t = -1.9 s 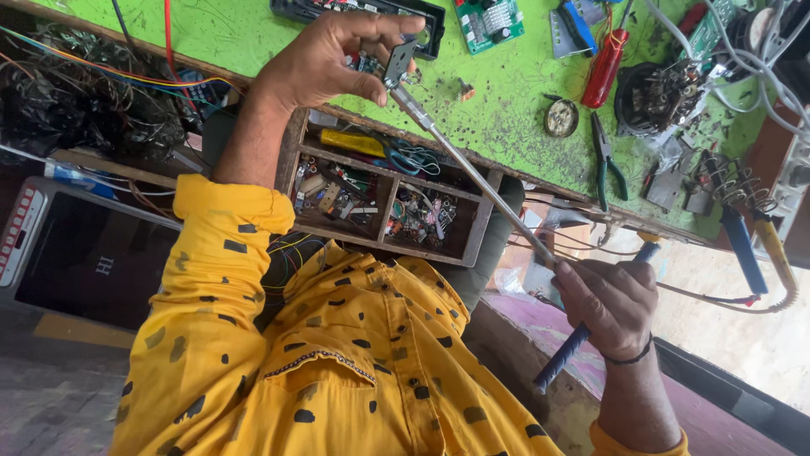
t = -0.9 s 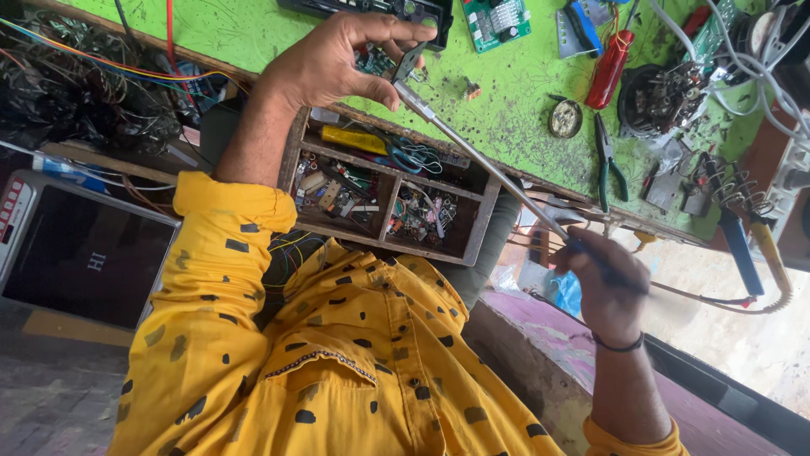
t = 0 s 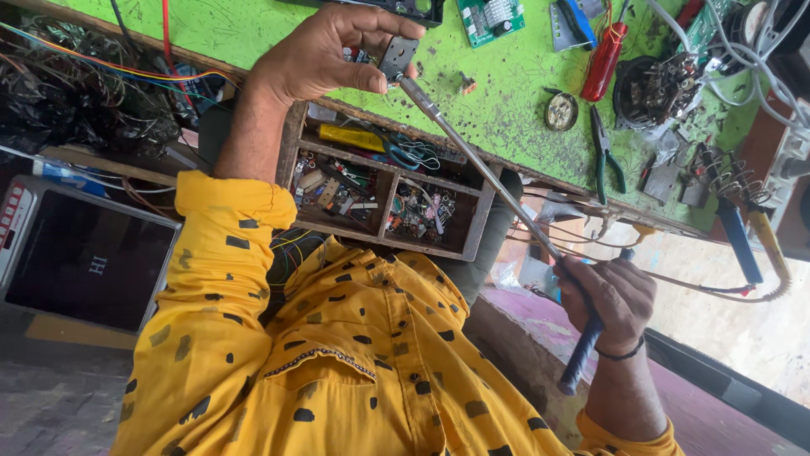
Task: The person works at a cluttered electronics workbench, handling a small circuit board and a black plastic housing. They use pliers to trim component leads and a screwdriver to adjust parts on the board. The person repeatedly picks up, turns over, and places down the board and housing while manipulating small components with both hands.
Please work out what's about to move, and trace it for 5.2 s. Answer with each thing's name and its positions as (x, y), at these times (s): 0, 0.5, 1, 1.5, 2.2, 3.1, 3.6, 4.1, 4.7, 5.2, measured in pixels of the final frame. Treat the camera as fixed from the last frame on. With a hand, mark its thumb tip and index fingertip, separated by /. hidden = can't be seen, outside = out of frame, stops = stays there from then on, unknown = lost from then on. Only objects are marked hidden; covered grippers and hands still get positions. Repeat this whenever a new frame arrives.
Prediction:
T-handle socket wrench with blue grip: (506, 198) (504, 198) (508, 175) (499, 182) (642, 122) (641, 84) (641, 90) stops
small green circuit board with black bracket: (383, 56) (382, 57) (382, 53) (382, 59) (400, 40) (397, 67) (402, 67) (423, 57) (431, 61) (428, 63)
left hand: (387, 95)/(419, 38) (389, 95)/(418, 36) (392, 101)/(420, 35) (393, 108)/(421, 54) (384, 54)/(412, 8) (415, 100)/(425, 34) (409, 96)/(422, 16) (411, 98)/(424, 21) (411, 91)/(435, 34) (406, 81)/(435, 41)
right hand: (556, 270)/(570, 258) (551, 256)/(550, 247) (601, 224)/(568, 218) (561, 223)/(547, 224) (609, 189)/(617, 170) (594, 141)/(629, 105) (533, 138)/(561, 107) (421, 97)/(442, 57) (422, 98)/(462, 42) (422, 90)/(456, 49)

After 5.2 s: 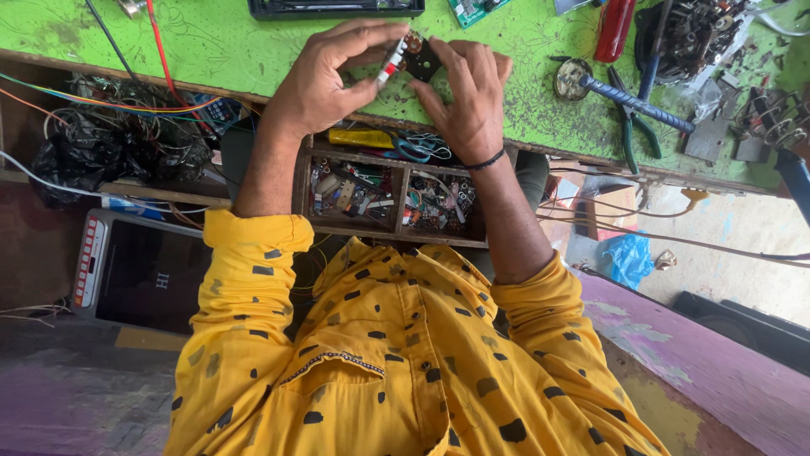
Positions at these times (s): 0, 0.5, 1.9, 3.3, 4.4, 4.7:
small green circuit board with black bracket: (406, 57) (399, 55) (393, 52) (406, 83) stops
small metal potentiometer: hidden hidden (465, 60) (431, 77) stops
left hand: (385, 79)/(403, 35) (387, 80)/(403, 21) (387, 80)/(370, 9) (398, 96)/(415, 55) (406, 102)/(398, 68) (400, 105)/(405, 47)
right hand: (409, 84)/(435, 37) (409, 104)/(435, 58) (463, 65)/(476, 55) (433, 87)/(441, 76) (431, 97)/(436, 68) (430, 96)/(434, 66)

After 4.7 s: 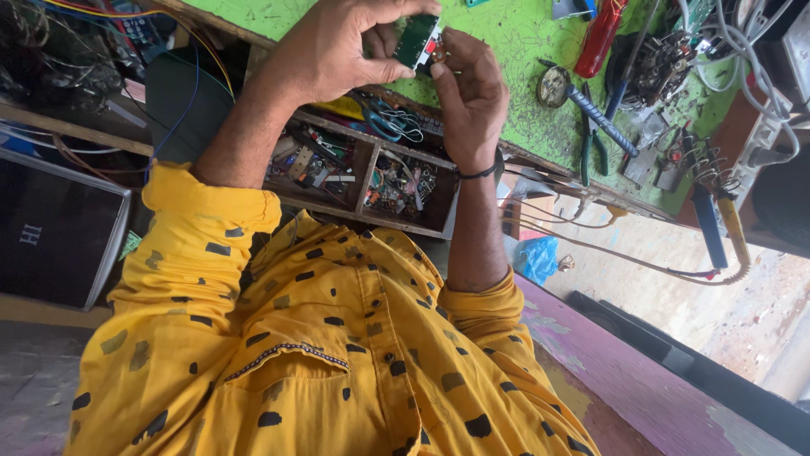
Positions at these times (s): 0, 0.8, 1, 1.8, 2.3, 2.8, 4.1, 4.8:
small green circuit board with black bracket: (419, 42) (419, 47) (419, 46) (418, 49) (425, 40) outside hidden hidden
small metal potentiometer: (439, 53) (439, 56) (440, 55) (440, 56) (452, 55) (471, 64) (428, 176) (429, 182)
left hand: (406, 72)/(430, 6) (406, 74)/(435, 12) (407, 74)/(434, 14) (403, 71)/(435, 18) (400, 67)/(426, 13) (411, 6)/outside (426, 193)/(440, 163) (423, 197)/(438, 168)
right hand: (435, 70)/(449, 37) (433, 72)/(452, 43) (434, 73)/(452, 45) (434, 74)/(450, 45) (451, 72)/(468, 41) (462, 75)/(489, 49) (438, 182)/(442, 182) (439, 190)/(442, 186)

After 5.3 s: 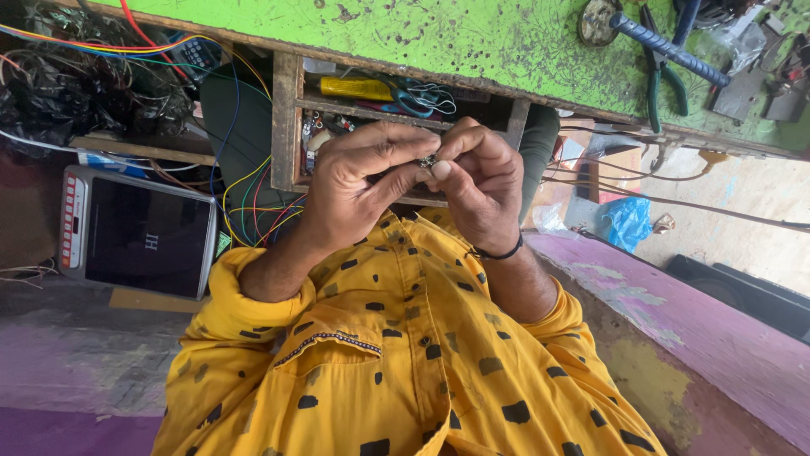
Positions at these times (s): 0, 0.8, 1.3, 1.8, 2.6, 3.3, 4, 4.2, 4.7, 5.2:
small metal potentiometer: (428, 161) (375, 156) (393, 146) (398, 144) (411, 191) (408, 196) (402, 181) stops
green-handled needle-nose pliers: (657, 62) (657, 62) (653, 72) (649, 102) (486, 190) (483, 194) (487, 187) (485, 182) (481, 182) (478, 182)
left hand: (426, 175)/(436, 145) (376, 163)/(385, 148) (397, 158)/(404, 132) (398, 157)/(406, 137) (414, 201)/(416, 182) (409, 205)/(414, 187) (402, 191)/(410, 167) (400, 188)/(411, 170) (395, 181)/(415, 167) (391, 182)/(412, 166)
right hand: (439, 165)/(445, 163) (694, 79)/(693, 89) (646, 72)/(665, 84) (644, 110)/(659, 128) (470, 201)/(519, 189) (468, 203)/(518, 197) (478, 206)/(515, 196) (477, 194)/(525, 188) (474, 188)/(521, 191) (475, 193)/(517, 193)

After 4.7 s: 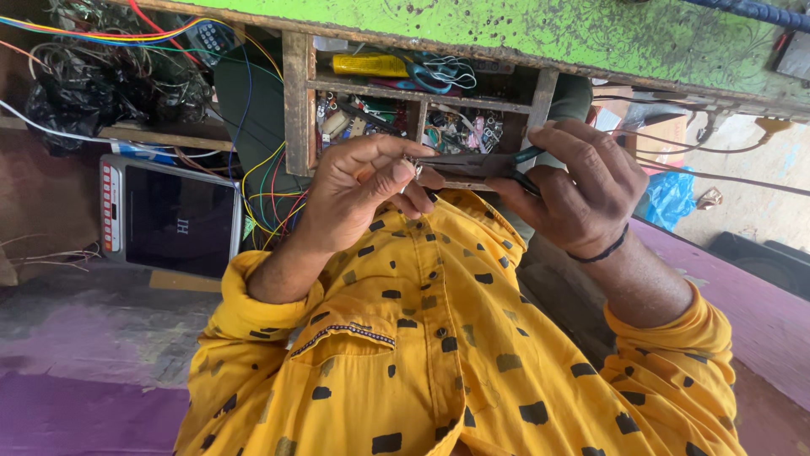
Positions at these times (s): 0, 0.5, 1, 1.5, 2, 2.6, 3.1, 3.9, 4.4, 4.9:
small metal potentiometer: (413, 167) (410, 166) (412, 167) (411, 167) (414, 169) (421, 169) (422, 162) (425, 176) stops
green-handled needle-nose pliers: (499, 165) (495, 165) (498, 169) (496, 168) (499, 166) (507, 171) (507, 175) (498, 195) (495, 190) (490, 194)
left hand: (403, 168)/(426, 152) (399, 168)/(422, 151) (401, 165)/(422, 155) (396, 159)/(420, 152) (398, 160)/(423, 155) (404, 155)/(429, 154) (410, 156)/(430, 148) (425, 189)/(437, 164) (422, 189)/(440, 167) (420, 185)/(442, 171)
right hand: (491, 173)/(543, 175) (492, 177)/(538, 177) (494, 174)/(549, 182) (497, 176)/(551, 187) (503, 169)/(556, 183) (508, 168)/(561, 203) (509, 178)/(552, 200) (497, 203)/(498, 194) (492, 205)/(495, 190) (485, 206)/(489, 191)

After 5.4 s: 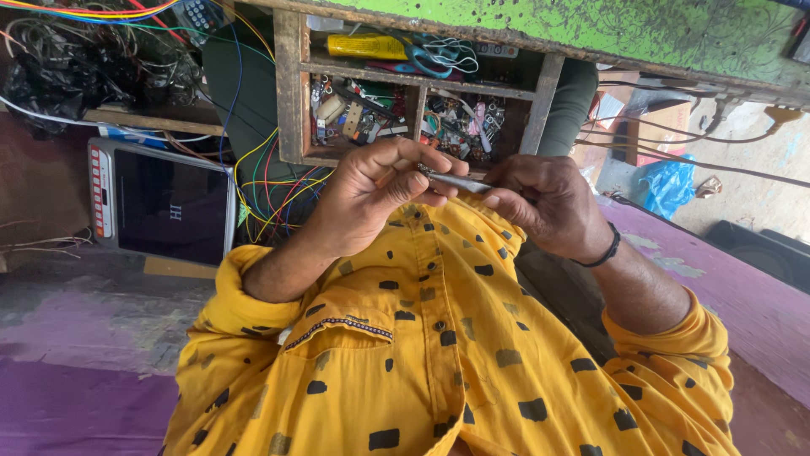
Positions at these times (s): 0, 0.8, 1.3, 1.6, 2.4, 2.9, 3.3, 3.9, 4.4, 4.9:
small metal potentiometer: (424, 171) (419, 166) (422, 172) (423, 176) (422, 187) (427, 180) (420, 183) (417, 181) (418, 183) (415, 214)
green-handled needle-nose pliers: (491, 190) (499, 190) (505, 174) (503, 177) (498, 189) (499, 183) (497, 185) (498, 185) (498, 186) (483, 202)
left hand: (423, 179)/(442, 163) (422, 182)/(431, 158) (419, 185)/(426, 157) (422, 191)/(430, 155) (422, 199)/(434, 180) (423, 195)/(435, 171) (421, 197)/(433, 173) (421, 197)/(432, 179) (421, 200)/(432, 181) (407, 210)/(429, 200)
right hand: (488, 203)/(490, 192) (497, 203)/(502, 190) (496, 183)/(548, 183) (486, 188)/(542, 182) (492, 210)/(522, 194) (489, 191)/(541, 191) (486, 193)/(535, 194) (487, 193)/(535, 199) (486, 191)/(532, 197) (481, 211)/(521, 201)

